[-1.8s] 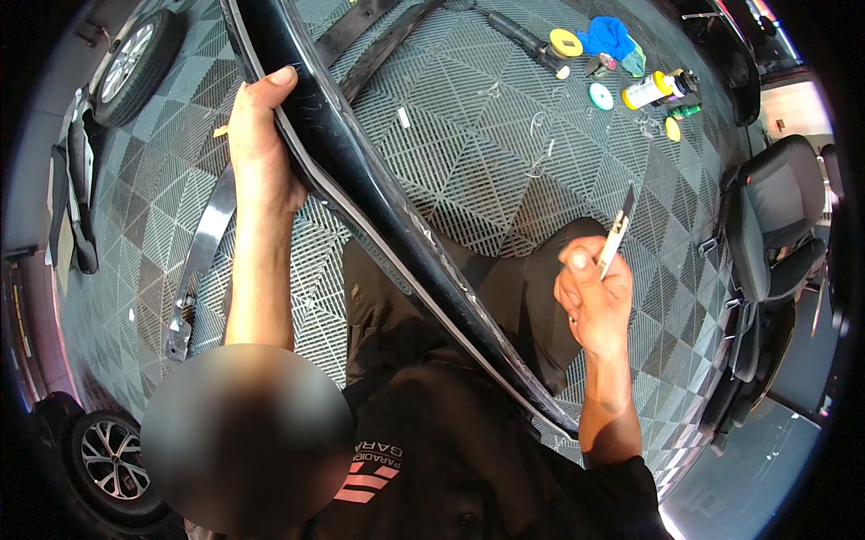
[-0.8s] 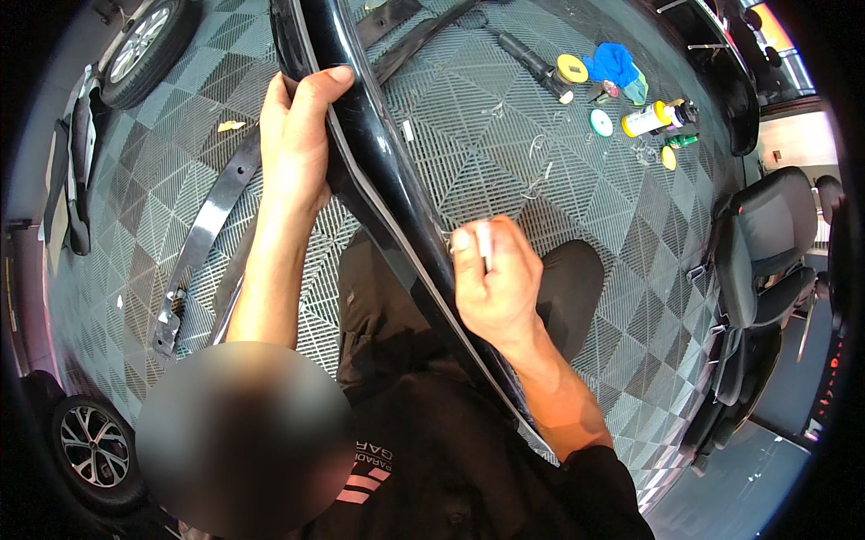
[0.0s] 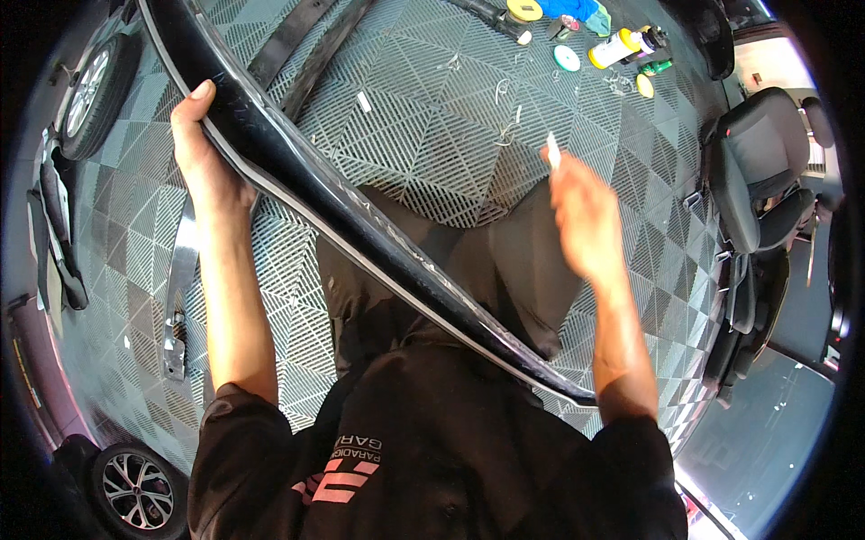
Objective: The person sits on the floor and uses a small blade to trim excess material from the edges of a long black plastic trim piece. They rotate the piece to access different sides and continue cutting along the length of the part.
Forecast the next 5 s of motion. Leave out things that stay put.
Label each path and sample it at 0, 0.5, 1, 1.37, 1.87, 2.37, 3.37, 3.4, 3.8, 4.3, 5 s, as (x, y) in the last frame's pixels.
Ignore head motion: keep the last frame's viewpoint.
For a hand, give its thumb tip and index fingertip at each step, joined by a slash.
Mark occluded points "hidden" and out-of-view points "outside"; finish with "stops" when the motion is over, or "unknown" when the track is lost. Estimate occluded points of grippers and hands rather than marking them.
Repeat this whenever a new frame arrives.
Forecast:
long black plastic trim piece: (281, 159) (278, 168) (273, 168) (270, 170) (266, 172) (264, 174) (264, 179) (263, 179) (264, 174) (266, 171) (311, 143)
white utility knife: (554, 154) (458, 319) (453, 316) (452, 314) (453, 314) (457, 319) (470, 336) (470, 336) (477, 336) (513, 340) (509, 279)
left hand: (201, 87)/(236, 75) (189, 87)/(222, 76) (184, 93)/(218, 77) (182, 94)/(214, 80) (183, 100)/(214, 85) (187, 98)/(214, 84) (182, 105)/(211, 89) (182, 105)/(210, 89) (184, 101)/(213, 87) (185, 95)/(215, 81) (228, 65)/(267, 45)
right hand: (558, 177)/(554, 158) (463, 342)/(465, 307) (460, 343)/(462, 308) (460, 345)/(463, 309) (460, 345)/(462, 309) (463, 348)/(466, 311) (477, 360)/(477, 328) (478, 360)/(478, 328) (485, 357)/(484, 327) (496, 362)/(508, 329) (462, 315)/(471, 286)

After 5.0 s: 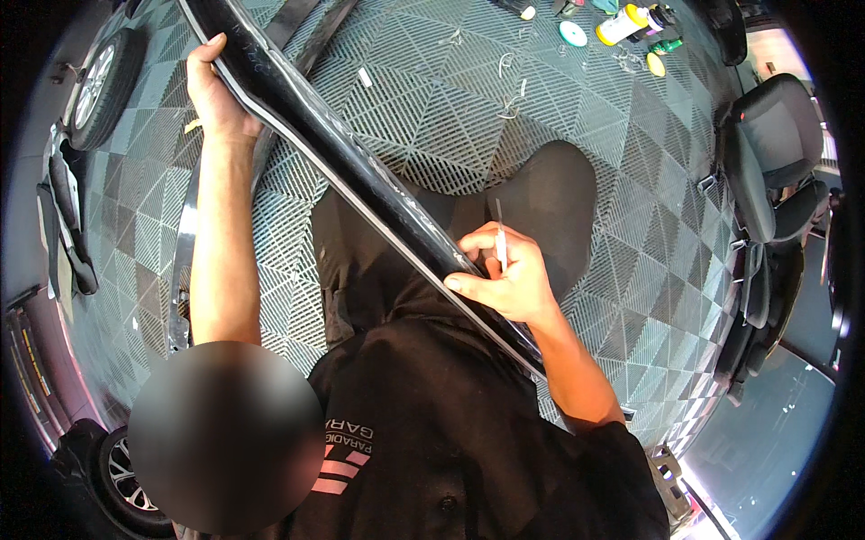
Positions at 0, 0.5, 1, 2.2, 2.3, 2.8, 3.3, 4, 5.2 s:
long black plastic trim piece: (291, 105) (289, 103) (291, 100) (292, 157) (277, 160) (243, 187) (176, 125) (173, 109) (172, 120)
white utility knife: (501, 243) (493, 245) (513, 239) (366, 28) (345, 22) (213, 77) (162, 108) (175, 103) (177, 115)
left hand: (214, 42)/(254, 22) (214, 41)/(245, 33) (225, 40)/(256, 38) (244, 112)/(234, 85) (234, 117)/(218, 78) (160, 113)/(201, 94) (137, 134)/(187, 104) (142, 131)/(192, 105) (144, 139)/(192, 109)
right hand: (451, 281)/(462, 251) (452, 254)/(466, 258) (490, 224)/(495, 227) (361, 40)/(356, 37) (340, 38)/(340, 28) (222, 115)/(219, 40) (179, 137)/(155, 75) (192, 140)/(176, 77) (200, 164)/(183, 93)

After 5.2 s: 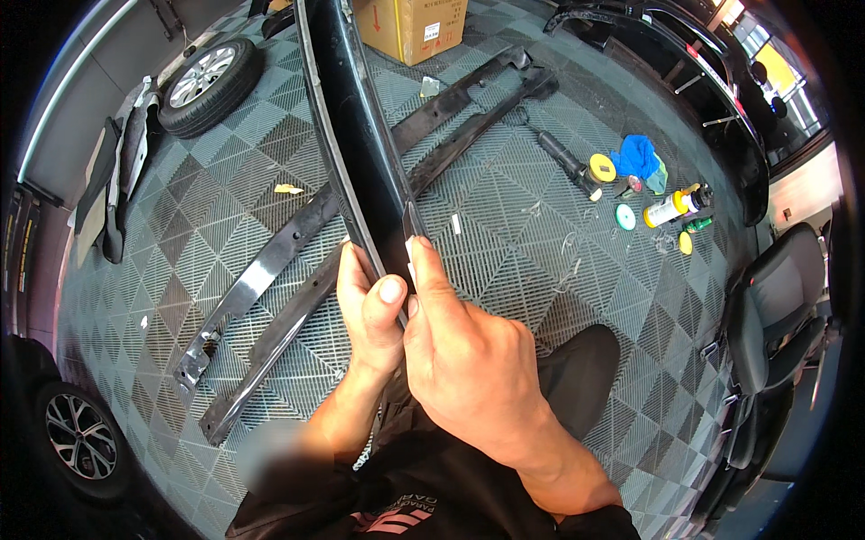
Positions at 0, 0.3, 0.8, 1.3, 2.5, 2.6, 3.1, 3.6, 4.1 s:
long black plastic trim piece: (395, 256) (394, 261) (394, 268) (394, 270) (395, 267) (396, 268) (398, 279) (402, 291) (434, 362)
white utility knife: (412, 263) (414, 272) (416, 279) (415, 280) (415, 276) (416, 276) (419, 286) (422, 305) (468, 299)
left hand: (394, 275)/(393, 243) (392, 280)/(394, 243) (389, 284)/(390, 244) (389, 283)/(390, 243) (391, 292)/(393, 241) (391, 293)/(393, 242) (388, 295)/(392, 250) (388, 295)/(389, 248) (378, 299)/(382, 248)
right hand: (423, 315)/(426, 249) (426, 321)/(427, 255) (428, 326)/(427, 265) (431, 329)/(428, 268) (431, 321)/(431, 256) (431, 323)/(430, 258) (435, 336)/(434, 269) (435, 351)/(436, 287) (472, 342)/(472, 276)

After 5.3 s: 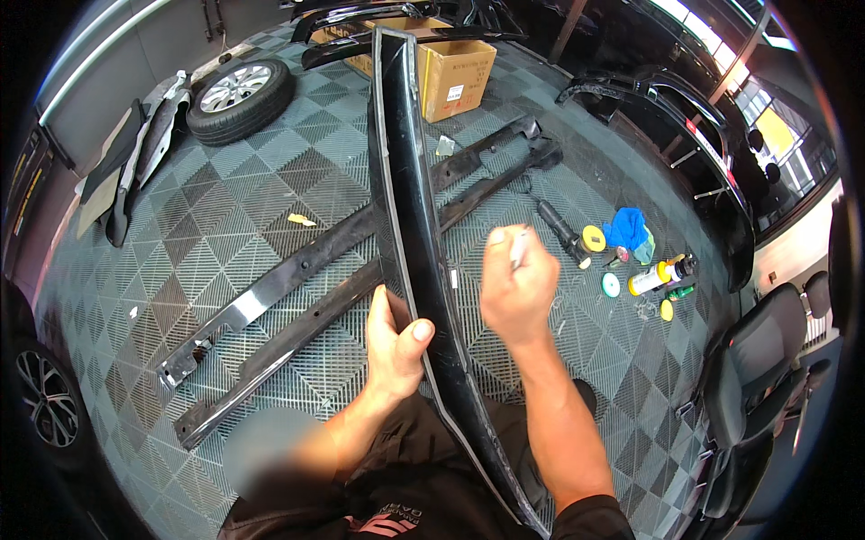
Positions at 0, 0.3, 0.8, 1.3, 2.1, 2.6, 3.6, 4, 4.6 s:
long black plastic trim piece: (453, 385) (453, 390) (448, 395) (422, 410) (389, 392) (383, 394) (397, 422) (414, 438) (418, 470)
white utility knife: (518, 248) (615, 193) (574, 245) (452, 296) (396, 174) (433, 262) (556, 438) (499, 480) (456, 481)
left hand: (428, 320)/(420, 296) (433, 335)/(425, 297) (431, 367)/(440, 309) (345, 253)/(359, 204) (341, 276)/(365, 225) (363, 274)/(339, 206) (346, 283)/(313, 226) (318, 289)/(292, 231) (390, 477)/(394, 462)
right hand: (492, 233)/(497, 254) (583, 182)/(581, 202) (547, 245)/(552, 245) (396, 319)/(414, 286) (395, 197)/(388, 162) (442, 284)/(424, 233) (519, 447)/(531, 429) (473, 487)/(490, 472) (445, 485)/(460, 477)

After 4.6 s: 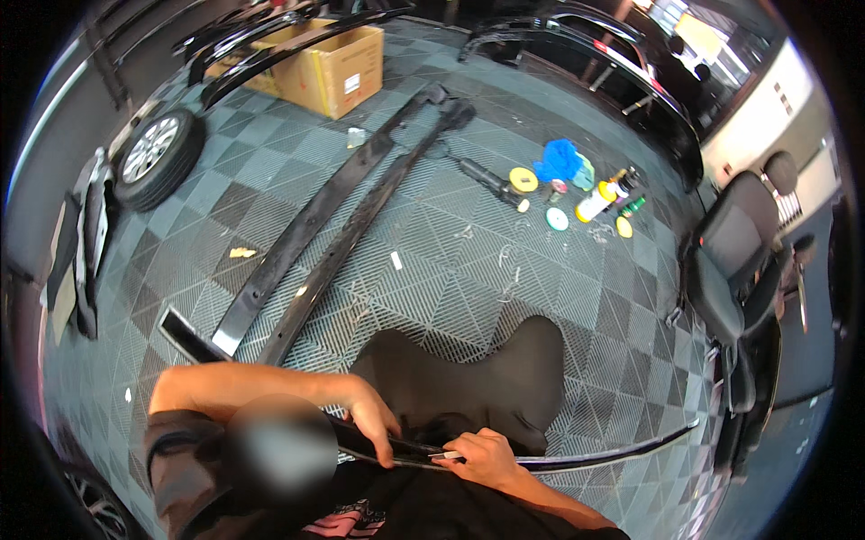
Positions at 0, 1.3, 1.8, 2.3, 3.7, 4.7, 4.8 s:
long black plastic trim piece: (408, 454) (534, 286) (568, 268) (567, 285) (575, 342) (588, 323) (587, 322)
white utility knife: (449, 455) (653, 430) (654, 458) (595, 390) (570, 405) (614, 472) (613, 470)
left hand: (381, 468)/(387, 453) (549, 295)/(540, 299) (585, 263)/(576, 274) (589, 274)/(581, 283) (569, 336)/(584, 355) (571, 327)/(593, 350) (570, 328)/(591, 352)
right hand: (439, 461)/(451, 450) (640, 420)/(649, 416) (643, 447)/(649, 445) (580, 383)/(580, 380) (569, 413)/(576, 403) (608, 477)/(608, 478) (605, 474)/(605, 474)

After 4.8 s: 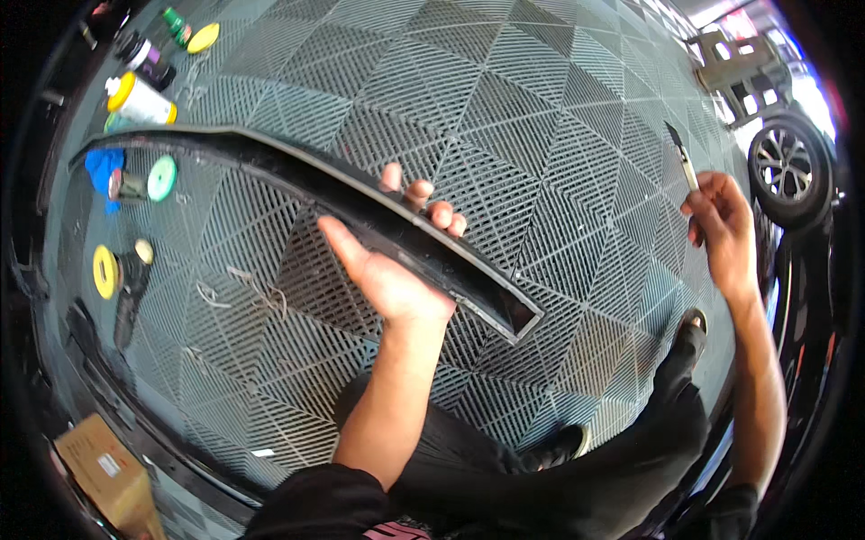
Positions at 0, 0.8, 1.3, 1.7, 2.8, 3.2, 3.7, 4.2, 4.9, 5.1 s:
long black plastic trim piece: (304, 175) (325, 215) (334, 220) (339, 220) (354, 223) stops
white utility knife: (688, 170) (494, 330) (484, 325) (485, 322) (482, 323) (482, 329) (484, 332) (488, 336) (494, 343) (496, 344)
left hand: (318, 220)/(391, 165) (329, 250)/(383, 203) (331, 248)/(388, 208) (328, 248)/(392, 204) (323, 242)/(398, 201) (324, 244)/(401, 205) stops
right hand: (691, 195)/(687, 188) (519, 354)/(510, 327) (513, 346)/(499, 325) (514, 341)/(499, 322) (518, 341)/(497, 325) (520, 348)/(499, 333) (519, 352)/(501, 337) (520, 359)/(503, 343) (525, 366)/(509, 349) (527, 369)/(510, 349)

